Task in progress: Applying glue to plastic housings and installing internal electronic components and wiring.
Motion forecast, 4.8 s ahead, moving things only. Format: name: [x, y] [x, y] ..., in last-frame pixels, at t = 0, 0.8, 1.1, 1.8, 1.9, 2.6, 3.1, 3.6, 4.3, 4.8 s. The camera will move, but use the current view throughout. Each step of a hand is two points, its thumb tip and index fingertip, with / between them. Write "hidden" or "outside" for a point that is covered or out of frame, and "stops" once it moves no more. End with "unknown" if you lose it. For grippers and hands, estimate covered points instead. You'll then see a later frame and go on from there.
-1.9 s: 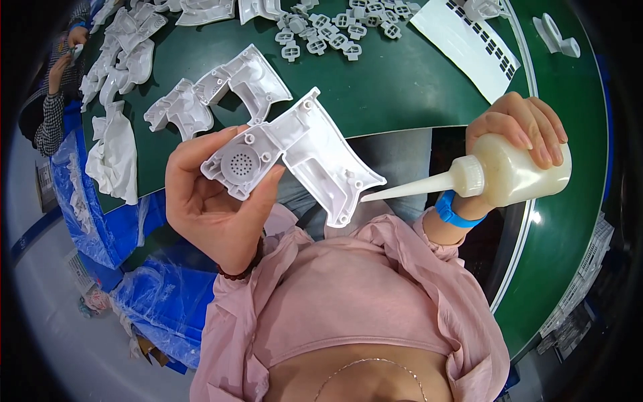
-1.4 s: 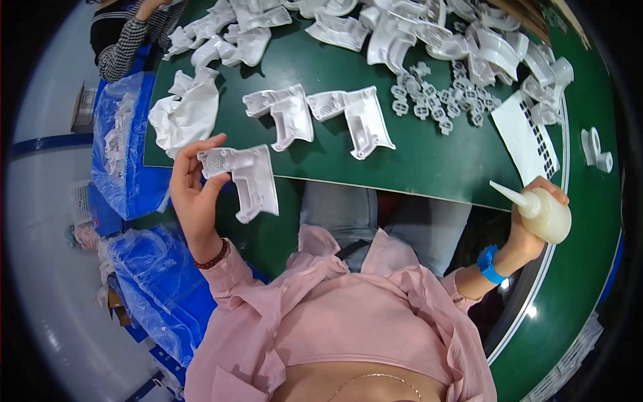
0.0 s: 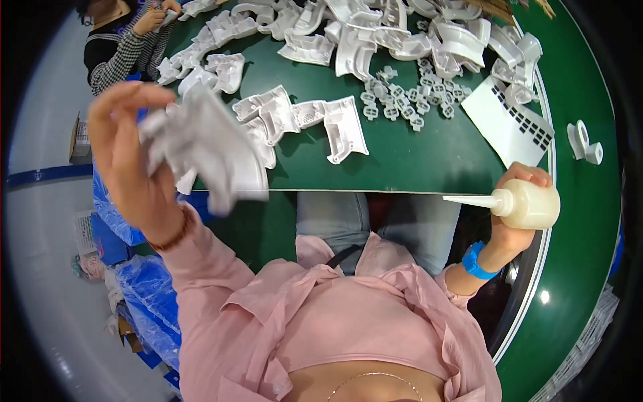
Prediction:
glue squeeze bottle: [524, 205] [516, 223] [513, 218] [517, 218] [518, 220] [520, 223] [515, 217] [528, 220] [522, 233] [523, 233]
white plastic housing: [209, 146] [385, 221] [394, 228] [398, 227] [397, 227] [396, 228] [396, 229] [389, 225] [371, 204] [367, 203]
left hand: [121, 107]/[147, 94] [393, 233]/[387, 189] [403, 261]/[384, 199] [407, 263]/[389, 199] [406, 261]/[387, 196] [403, 260]/[386, 197] [404, 262]/[384, 199] [397, 258]/[374, 193] [384, 229]/[345, 166] [378, 227]/[341, 164]
right hand: [551, 190]/[547, 190] [554, 199]/[554, 194] [553, 201]/[552, 194] [556, 204]/[555, 196] [557, 206]/[556, 198] [559, 216]/[558, 199] [558, 207]/[555, 194] [562, 211]/[563, 202] [564, 206]/[558, 208] [562, 221]/[561, 211]

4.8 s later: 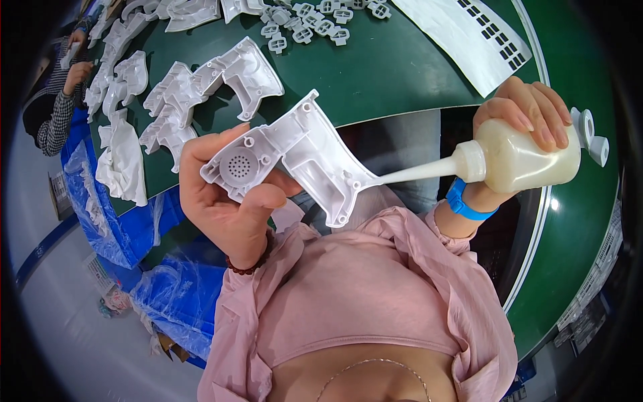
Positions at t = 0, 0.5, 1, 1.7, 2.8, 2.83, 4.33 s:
glue squeeze bottle: [518, 156] [506, 168] [506, 166] [547, 134] [520, 113] [522, 118] [517, 156]
white plastic housing: [299, 156] [296, 157] [296, 156] [175, 200] [159, 152] stops
white plastic housing: [133, 71] [133, 71] [133, 71] [133, 71] [133, 71] [131, 78] [354, 175]
left hand: [278, 205]/[235, 128] [288, 210]/[229, 133] [304, 215]/[221, 141] [160, 207]/[145, 193] [120, 83]/[120, 63] [117, 82]/[116, 62] [344, 190]/[301, 157]
right hand: [570, 140]/[567, 125] [562, 142]/[562, 128] [562, 144]/[564, 125] [570, 120]/[569, 130] [550, 82]/[551, 86] [552, 87]/[553, 91] [573, 140]/[566, 130]

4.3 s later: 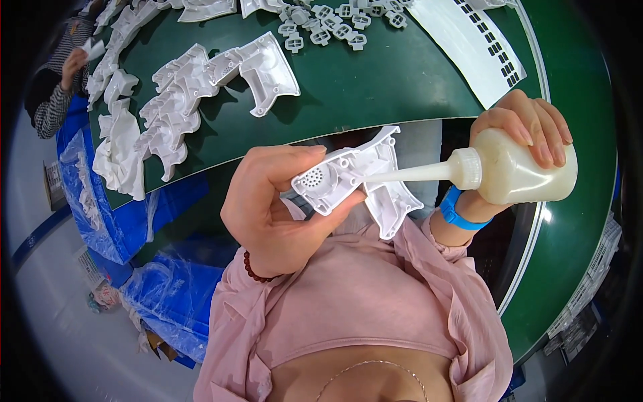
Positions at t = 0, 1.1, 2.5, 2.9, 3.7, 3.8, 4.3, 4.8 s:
glue squeeze bottle: [517, 168] [529, 162] [519, 180] [542, 148] [528, 130] [524, 126] [529, 143] [519, 136]
white plastic housing: [366, 179] [348, 177] [321, 160] [274, 161] [259, 99] stops
left hand: [354, 193]/[317, 158] [334, 195]/[287, 155] [302, 175]/[243, 139] [257, 168]/[215, 146] [200, 100]/[163, 70] [160, 66]/[140, 37] outside outside
right hand: [570, 155]/[565, 145] [575, 153]/[571, 144] [573, 154]/[572, 155] [568, 136]/[566, 144] [552, 109]/[554, 114] [550, 108]/[551, 112] [555, 131]/[555, 131] [547, 119]/[546, 116]

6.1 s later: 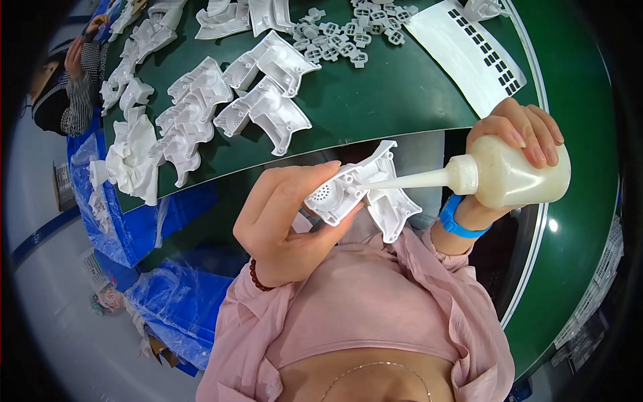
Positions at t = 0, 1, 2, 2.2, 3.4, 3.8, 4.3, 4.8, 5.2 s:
glue squeeze bottle: [512, 173] [511, 170] [503, 172] [506, 170] [519, 171] [520, 175] [508, 184] [531, 142] [530, 130]
white plastic housing: [369, 189] [368, 189] [360, 185] [358, 185] [339, 170] [335, 168] [332, 167] [320, 181] [137, 143]
left hand: [344, 205]/[330, 167] [344, 207]/[328, 170] [338, 203]/[319, 166] [337, 202]/[317, 164] [308, 189]/[268, 149] [302, 185]/[261, 149] [301, 185]/[258, 151] [291, 192]/[258, 155] [135, 147]/[116, 138]
right hand: [565, 158]/[559, 144] [563, 165]/[557, 137] [558, 161]/[553, 137] [560, 157]/[555, 137] [564, 155]/[560, 139] [566, 159]/[564, 145] [556, 154]/[557, 148] [553, 131]/[552, 133] [549, 117]/[549, 118]

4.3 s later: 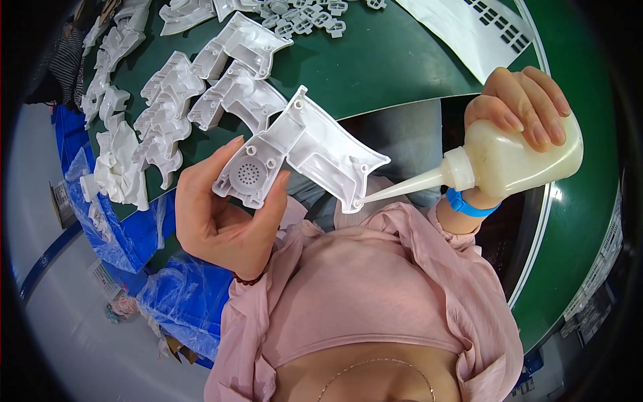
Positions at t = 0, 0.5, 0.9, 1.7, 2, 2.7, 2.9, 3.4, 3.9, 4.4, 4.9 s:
glue squeeze bottle: [514, 157] [534, 109] [532, 96] [530, 101] [509, 83] [514, 96] [506, 97] [525, 140] [521, 132] [519, 136] [516, 138]
white plastic housing: [309, 151] [299, 167] [114, 153] [154, 50] stops
white plastic housing: [114, 102] [114, 102] [114, 102] [114, 102] [112, 104] [75, 137] [97, 179] [345, 167] [355, 161] [341, 158] [340, 162]
left hand: [281, 173]/[229, 143] [272, 182]/[230, 147] [117, 157]/[97, 152] [103, 114]/[94, 97] [111, 121]/[101, 106] [71, 148]/[59, 136] [70, 205]/[62, 181] [303, 201]/[287, 141] [323, 200]/[311, 157] [317, 202]/[300, 169] [309, 208]/[291, 174]
right hand: [567, 123]/[568, 116] [558, 98]/[557, 100] [552, 82]/[552, 84] [553, 85]/[549, 85] [537, 68]/[533, 62] [537, 74]/[534, 69] [538, 72]/[535, 70] [582, 120]/[577, 108] [578, 133]/[567, 98] [577, 129]/[569, 99] [573, 124]/[568, 100]

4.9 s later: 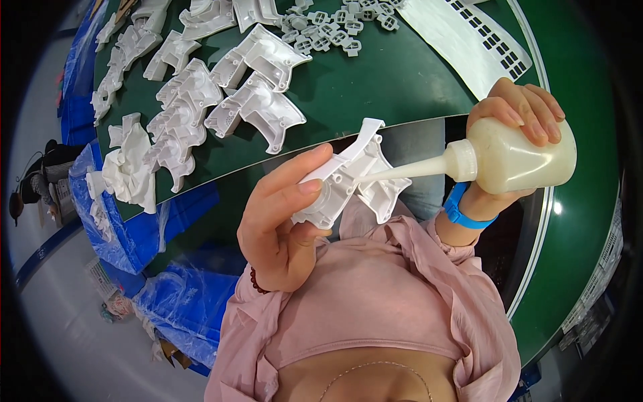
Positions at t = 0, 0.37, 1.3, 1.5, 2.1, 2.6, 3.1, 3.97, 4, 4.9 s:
glue squeeze bottle: [513, 156] [527, 147] [520, 159] [518, 159] [510, 165] [513, 159] [537, 141] [162, 244] [164, 240] [166, 215]
white plastic housing: [356, 176] [355, 174] [337, 158] [334, 158] [322, 155] [319, 152] [387, 97] [390, 91] stops
left hand: [324, 217]/[311, 184] [325, 225]/[302, 184] [286, 204]/[251, 156] [281, 204]/[247, 158] [269, 201]/[232, 156] [266, 200]/[232, 154] [341, 119]/[330, 83] [152, 245]/[144, 222] [152, 240]/[146, 220] [141, 174]/[133, 165]
right hand: [567, 141]/[562, 119] [571, 136]/[569, 124] [568, 141]/[564, 127] [566, 141]/[561, 125] [560, 140]/[557, 127] [562, 136]/[559, 120] [562, 124]/[564, 131] [190, 263]/[148, 222] [189, 260]/[149, 216] [172, 233]/[160, 193]

